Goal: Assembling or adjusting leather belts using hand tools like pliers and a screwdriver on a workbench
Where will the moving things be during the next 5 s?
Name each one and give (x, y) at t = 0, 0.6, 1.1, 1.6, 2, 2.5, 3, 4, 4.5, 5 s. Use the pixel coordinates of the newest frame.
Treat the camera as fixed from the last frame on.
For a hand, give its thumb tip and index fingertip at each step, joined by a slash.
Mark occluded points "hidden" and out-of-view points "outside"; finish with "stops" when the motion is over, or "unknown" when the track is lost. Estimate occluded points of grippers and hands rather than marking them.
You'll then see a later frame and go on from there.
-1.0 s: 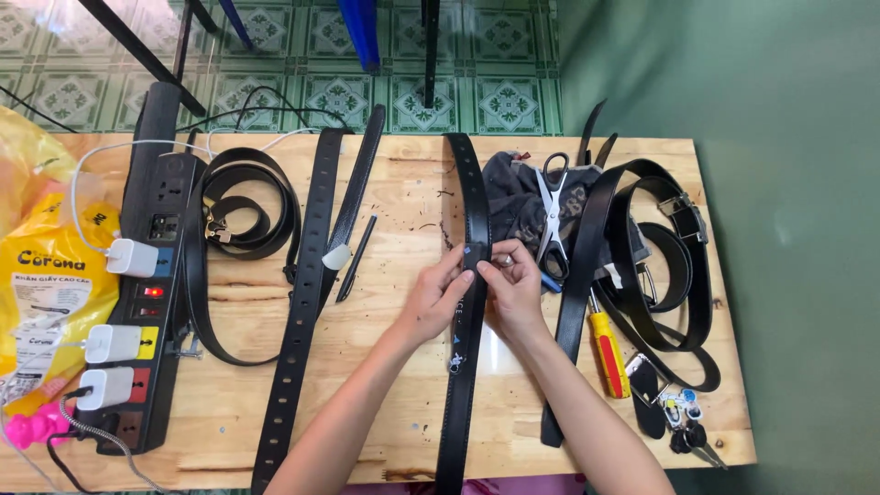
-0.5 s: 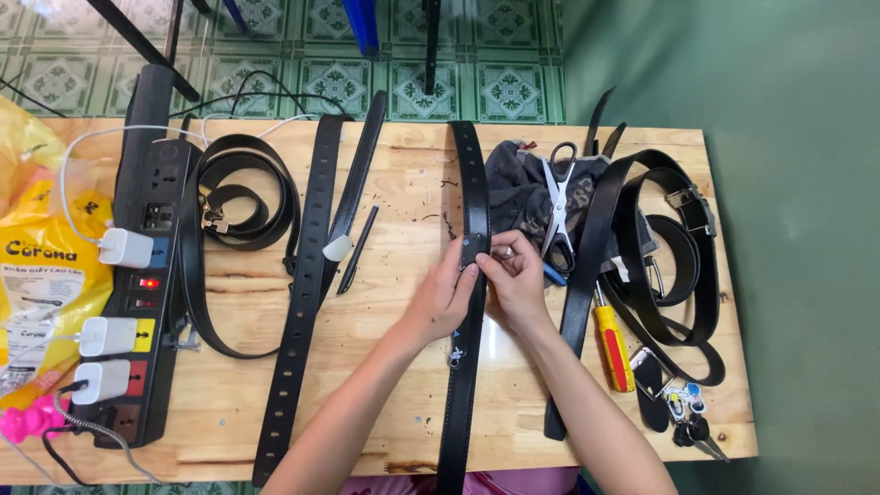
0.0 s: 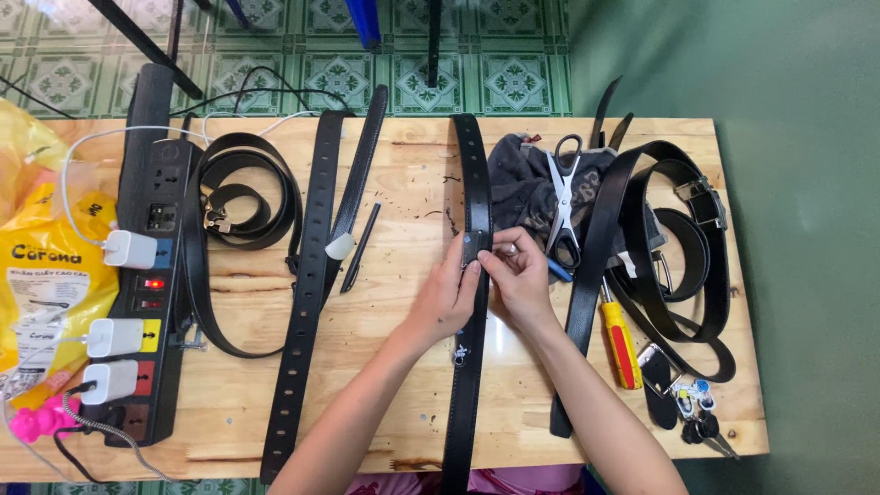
left hand: (477, 260)/(480, 220) (475, 261)/(476, 221) (471, 265)/(471, 229) (468, 264)/(468, 227) (468, 264)/(469, 229) (468, 268)/(468, 221) (467, 267)/(467, 223) (469, 260)/(455, 224) (470, 255)/(459, 221) (464, 258)/(454, 229)

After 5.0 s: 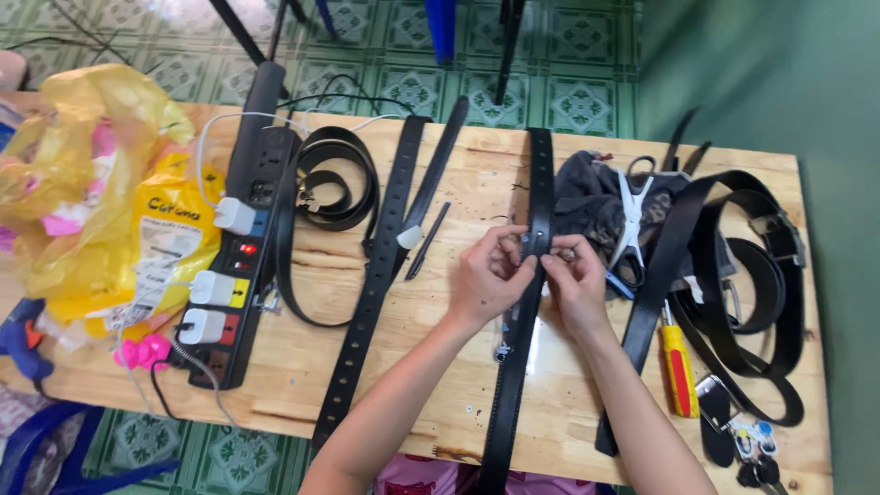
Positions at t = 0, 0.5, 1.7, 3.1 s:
right hand: (546, 256)/(549, 244) (544, 255)/(546, 241) (540, 257)/(544, 227) (539, 259)/(543, 226)

